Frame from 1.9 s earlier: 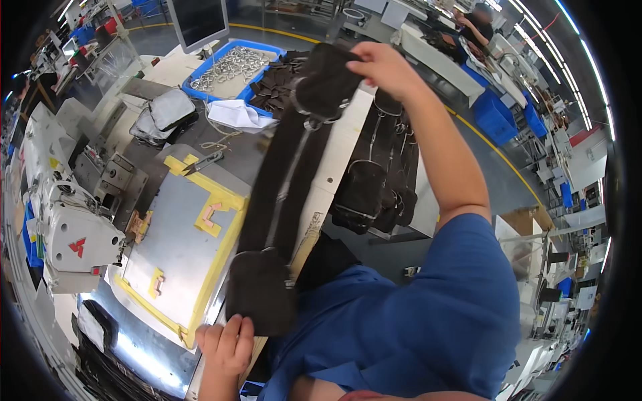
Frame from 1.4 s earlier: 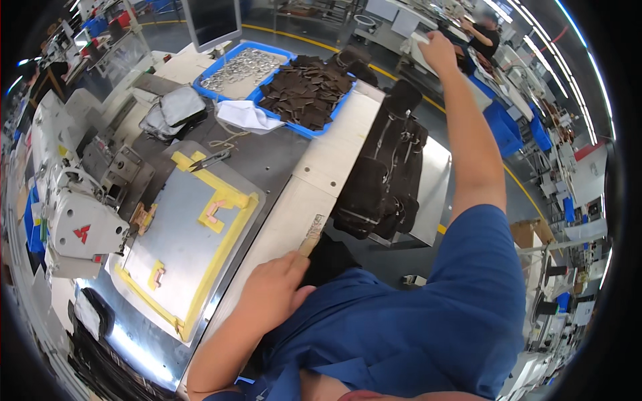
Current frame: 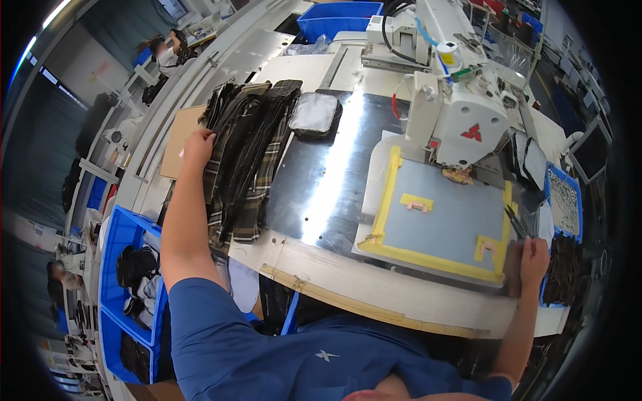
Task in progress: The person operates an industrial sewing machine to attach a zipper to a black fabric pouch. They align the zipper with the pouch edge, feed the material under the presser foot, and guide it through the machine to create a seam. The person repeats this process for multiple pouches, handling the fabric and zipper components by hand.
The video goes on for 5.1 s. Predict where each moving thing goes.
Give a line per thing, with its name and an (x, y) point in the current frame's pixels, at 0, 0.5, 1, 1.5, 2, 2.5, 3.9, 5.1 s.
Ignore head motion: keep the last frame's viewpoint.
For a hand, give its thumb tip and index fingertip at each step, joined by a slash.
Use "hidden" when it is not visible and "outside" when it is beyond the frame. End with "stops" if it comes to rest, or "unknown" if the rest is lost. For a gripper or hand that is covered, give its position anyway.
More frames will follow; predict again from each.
dark zipper panel with plaid lining: (227, 135) (220, 144) (255, 125) (382, 136) (443, 234) (433, 237) (472, 227) (461, 220)
left hand: (213, 134)/(210, 135) (207, 133)/(204, 129) (209, 87)/(211, 83) (342, 168)/(364, 163) (402, 195)/(424, 192) (414, 206)/(435, 204) (440, 241)/(459, 236) (442, 238)/(441, 245)
right hand: (530, 240)/(531, 246) (528, 239)/(530, 247) (528, 240)/(530, 247) (493, 237)/(490, 235) (461, 267)/(447, 217) (427, 292)/(430, 243) (466, 238)/(468, 201) (472, 236)/(485, 180)

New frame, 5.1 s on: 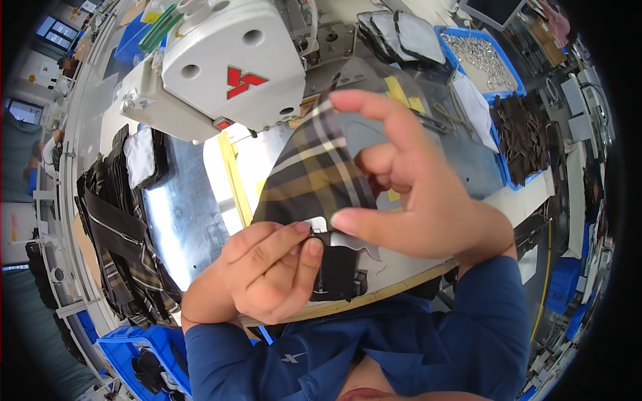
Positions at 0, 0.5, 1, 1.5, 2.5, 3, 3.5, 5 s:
dark zipper panel with plaid lining: (316, 206) (314, 221) (312, 229) (316, 233) (310, 239) (317, 251) (319, 244) (332, 235)
left hand: (307, 237)/(308, 251) (308, 255)/(305, 267) (326, 264)/(316, 282) (310, 240)/(309, 256) (291, 274)/(296, 259) (288, 270)/(296, 254) (303, 273)/(299, 275) (321, 181)/(315, 174)
right hand: (342, 224)/(325, 121) (356, 209)/(341, 200) (358, 221)/(341, 209) (355, 243)/(340, 233) (352, 274)/(350, 263) (351, 278)/(347, 267) (349, 284)/(345, 276) (331, 182)/(331, 171)

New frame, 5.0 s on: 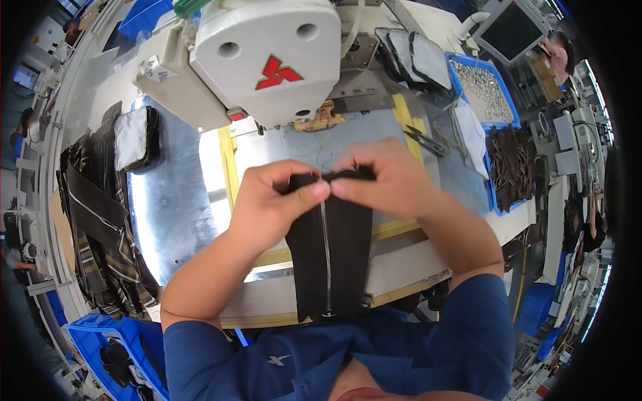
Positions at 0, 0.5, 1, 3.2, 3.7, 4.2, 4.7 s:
dark zipper panel with plaid lining: (329, 243) (336, 217) (340, 207) (339, 217) stops
small dark fabric tab: hidden hidden hidden (504, 140) (502, 143) (483, 104) (324, 151)
left hand: (324, 188)/(317, 180) (337, 209)/(322, 149) (334, 211)/(321, 149) (318, 208)/(317, 147) (332, 209)/(323, 147) (340, 209)/(335, 166) (337, 212)/(339, 182)
right hand: (335, 191)/(335, 180) (331, 140)/(341, 133) (332, 140)/(341, 137) (500, 140)/(506, 144) (498, 147)/(506, 147) (477, 114)/(478, 105) (338, 153)/(338, 139)

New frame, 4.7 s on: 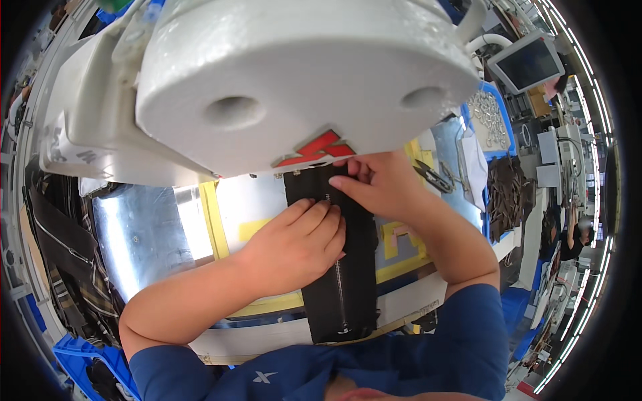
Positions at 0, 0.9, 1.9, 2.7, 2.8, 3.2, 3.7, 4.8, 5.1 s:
dark zipper panel with plaid lining: (341, 256) (339, 256) (320, 259) (315, 261) (320, 260) (313, 261) (326, 257) (338, 251) (340, 257)
small dark fabric tab: (323, 182) (319, 175) (302, 172) (300, 175) (304, 175) (298, 175) (308, 165) (325, 176) (323, 174)
silver metal D-ring: hidden hidden hidden hidden hidden hidden hidden (395, 140) (330, 184)
left hand: (336, 253)/(341, 222) (333, 240)/(329, 199) (308, 227)/(299, 187) (308, 230)/(295, 190) (311, 231)/(298, 190) (306, 230)/(293, 190) (309, 243)/(308, 184) (328, 243)/(326, 201) (334, 245)/(328, 191)
right hand: (340, 187)/(340, 169) (339, 194)/(331, 177) (323, 197)/(316, 178) (321, 194)/(312, 176) (323, 194)/(315, 176) (320, 203)/(309, 180) (322, 203)/(316, 183) (415, 149)/(399, 133) (343, 180)/(338, 173)

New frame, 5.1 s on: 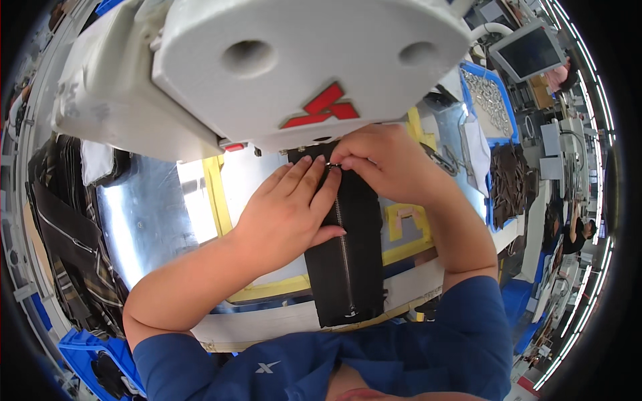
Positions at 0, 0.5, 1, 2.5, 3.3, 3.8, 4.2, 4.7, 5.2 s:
dark zipper panel with plaid lining: (343, 239) (342, 239) (341, 240) (330, 237) (318, 238) (318, 241) stops
silver metal D-ring: (332, 165) (327, 160) (333, 156) (319, 157) hidden hidden hidden hidden hidden
left hand: (337, 228)/(330, 172) (332, 234)/(325, 173) (332, 229)/(324, 165) (324, 207)/(309, 159) (308, 209)/(294, 159) (316, 213)/(297, 155) (319, 229)/(290, 155) (322, 237)/(285, 153) (318, 231)/(290, 151)
right hand: (345, 162)/(339, 155) (342, 162)/(340, 156) (345, 157)/(340, 147) (332, 164)/(325, 149) (322, 174)/(317, 159) (321, 180)/(311, 149) (308, 193)/(311, 153) (306, 200)/(311, 150) (306, 199)/(311, 147)

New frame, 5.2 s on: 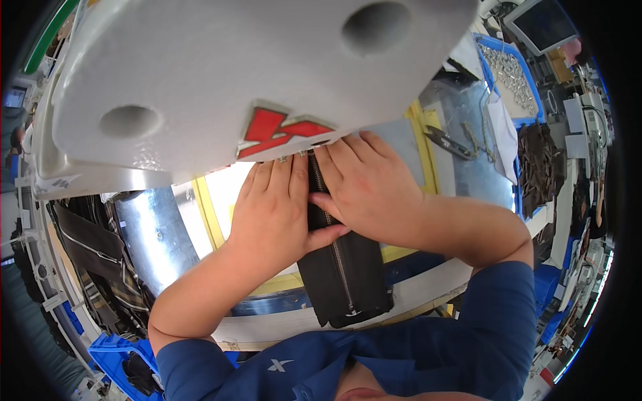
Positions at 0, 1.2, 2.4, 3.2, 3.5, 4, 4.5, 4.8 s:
dark zipper panel with plaid lining: (339, 243) (339, 244) (346, 285) stops
white-backed pouch end piece: hidden hidden (210, 242) (317, 233) stops
left hand: (336, 231)/(299, 150) (338, 225)/(296, 146) (231, 294)/(219, 302) (292, 200)/(285, 186) (296, 211)/(291, 194) (291, 205)/(291, 191) (295, 199)/(292, 188) (296, 200)/(293, 191)
right hand: (321, 198)/(321, 143) (321, 196)/(324, 139) (299, 215)/(295, 192) (331, 193)/(327, 184) (334, 202)/(336, 202) (333, 195)/(333, 190) (323, 195)/(321, 187) (322, 196)/(321, 188)

